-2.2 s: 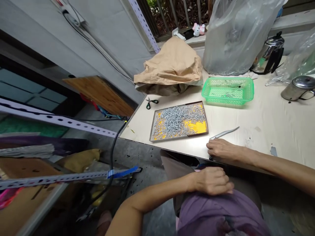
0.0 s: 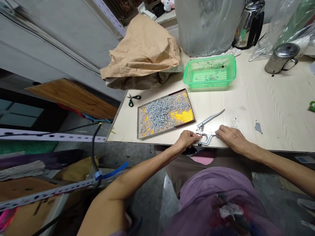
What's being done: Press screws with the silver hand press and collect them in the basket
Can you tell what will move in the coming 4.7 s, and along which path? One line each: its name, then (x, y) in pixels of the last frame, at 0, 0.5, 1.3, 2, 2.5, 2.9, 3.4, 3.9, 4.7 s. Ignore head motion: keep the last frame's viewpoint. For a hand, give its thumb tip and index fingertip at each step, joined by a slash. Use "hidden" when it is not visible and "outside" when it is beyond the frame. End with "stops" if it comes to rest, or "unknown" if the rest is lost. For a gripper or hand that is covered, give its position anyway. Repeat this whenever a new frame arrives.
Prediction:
silver hand press: (207, 130) (206, 130) (205, 130) (205, 131) (206, 132) (213, 128) (216, 126) (204, 127) (201, 131)
small silver screw: (201, 136) (201, 137) (200, 139) (200, 138) (201, 138) hidden hidden hidden (195, 98)
left hand: (202, 137)/(197, 141) (200, 138)/(200, 141) (201, 140)/(200, 142) (201, 140)/(199, 142) (200, 139)/(198, 143) (213, 135)/(215, 121) (220, 126)/(215, 129) (225, 140)/(228, 135) (175, 113)/(176, 114)
right hand: (219, 133)/(218, 136) (220, 133)/(218, 136) (217, 130)/(217, 133) (213, 135)/(207, 115) (216, 133)/(216, 124) (219, 135)/(217, 122) (218, 125)/(223, 128) (222, 112)/(223, 114) (195, 98)/(195, 99)

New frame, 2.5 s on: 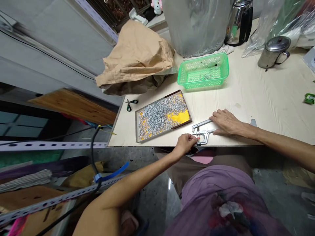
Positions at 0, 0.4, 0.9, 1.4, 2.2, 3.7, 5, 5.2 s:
silver hand press: (202, 131) (209, 127) (212, 125) (200, 127) (196, 130) (196, 130) (202, 131) (202, 131)
small silver screw: (198, 138) hidden hidden hidden (189, 98) hidden hidden hidden
small silver screw: hidden hidden hidden hidden hidden (183, 129) (198, 138) (198, 138)
left hand: (197, 138)/(196, 143) (210, 133)/(211, 119) (216, 125)/(212, 127) (222, 138)/(225, 133) (171, 115)/(173, 116) (185, 130)/(184, 129) (201, 139)/(194, 144) (202, 139)/(194, 144)
right hand: (212, 132)/(212, 123) (216, 133)/(213, 121) (214, 123)/(220, 126) (217, 111)/(219, 112) (188, 98)/(189, 100) (186, 121)/(185, 123) (213, 136)/(207, 117) (212, 135)/(207, 117)

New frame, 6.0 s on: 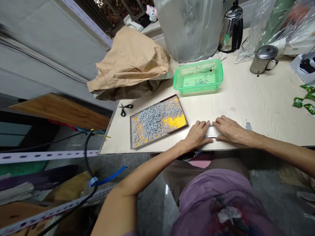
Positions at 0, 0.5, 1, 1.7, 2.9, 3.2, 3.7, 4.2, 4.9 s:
silver hand press: (209, 131) (211, 131) (198, 134) (194, 128) (197, 134) (198, 135) (198, 134) (198, 136) (209, 132)
left hand: (210, 139)/(209, 124) (212, 134)/(209, 133) (220, 145)/(221, 136) (176, 133)/(180, 133) (192, 141)/(191, 146) (193, 143)/(190, 147) (194, 143)/(190, 148) (193, 143)/(189, 149) (210, 140)/(210, 126)
right hand: (216, 137)/(214, 127) (213, 132)/(217, 134) (213, 119)/(214, 119) (188, 141)/(188, 143) (208, 137)/(208, 139) (209, 137)/(208, 139) (205, 140)/(205, 134) (207, 137)/(200, 124) (214, 138)/(213, 129)

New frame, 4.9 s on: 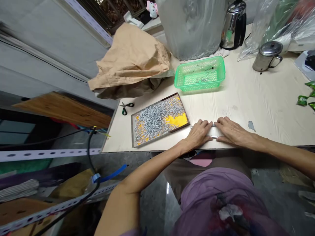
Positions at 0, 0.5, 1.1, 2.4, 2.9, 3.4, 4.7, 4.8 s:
silver hand press: (211, 131) (210, 128) (199, 130) (197, 131) (200, 131) (200, 132) (201, 133) (204, 131)
small silver screw: hidden hidden hidden hidden (178, 122) (195, 137) (197, 138) hidden
left hand: (211, 138)/(212, 124) (211, 130)/(209, 130) (226, 144)/(225, 134) (171, 122)/(172, 126) (177, 124)/(178, 126) (196, 136)/(194, 141) (196, 136)/(195, 137) (204, 137)/(202, 129)
right hand: (216, 137)/(215, 128) (213, 127)/(216, 129) (213, 112)/(214, 113) (196, 95)/(197, 97) (211, 134)/(212, 134) (211, 133)/(214, 136) (211, 136)/(208, 125) (212, 136)/(208, 125)

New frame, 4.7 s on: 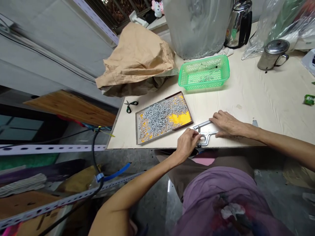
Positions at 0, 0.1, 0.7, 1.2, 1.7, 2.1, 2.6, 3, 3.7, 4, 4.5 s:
silver hand press: (205, 132) (207, 130) (217, 129) (217, 129) (202, 130) (202, 125) (201, 127) (201, 125) (205, 128) (207, 132) (207, 132)
small silver screw: (200, 136) hidden hidden hidden hidden hidden hidden hidden hidden (189, 129) hidden
left hand: (200, 134)/(198, 135) (207, 135)/(206, 128) (217, 134)/(217, 127) (218, 133)/(217, 128) (230, 146)/(229, 134) (212, 157)/(216, 154) (172, 118)/(172, 121) (173, 118)/(174, 120) (196, 151)/(200, 149) (197, 151)/(202, 149) (198, 134)/(199, 137)
right hand: (215, 135)/(211, 124) (215, 135)/(211, 124) (223, 131)/(221, 128) (221, 131)/(220, 127) (216, 111)/(218, 112) (200, 141)/(202, 143) (197, 138)/(198, 141) (197, 139)/(199, 142) (200, 138)/(201, 140) (189, 131)/(190, 133) (202, 79)/(201, 72)

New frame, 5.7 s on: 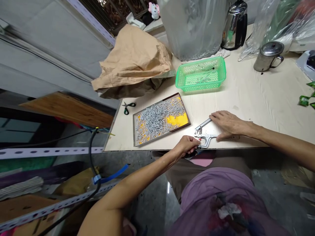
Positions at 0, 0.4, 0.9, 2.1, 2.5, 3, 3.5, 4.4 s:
silver hand press: (205, 133) (204, 134) (214, 130) (202, 131) (204, 131) (205, 131) (204, 131) (202, 130)
small silver screw: (200, 141) (200, 141) hidden hidden hidden (190, 105) hidden hidden
left hand: (200, 143)/(197, 145) (199, 142)/(196, 147) (214, 137)/(216, 122) (235, 149)/(231, 136) (203, 135)/(199, 138) (188, 105)/(187, 107) (173, 117)/(173, 119) (171, 114)/(173, 118)
right hand: (213, 139)/(207, 118) (216, 135)/(210, 123) (221, 137)/(215, 123) (218, 113)/(219, 115) (219, 113)/(217, 116) (220, 112)/(216, 116) (221, 113)/(216, 116) (168, 112)/(172, 116)

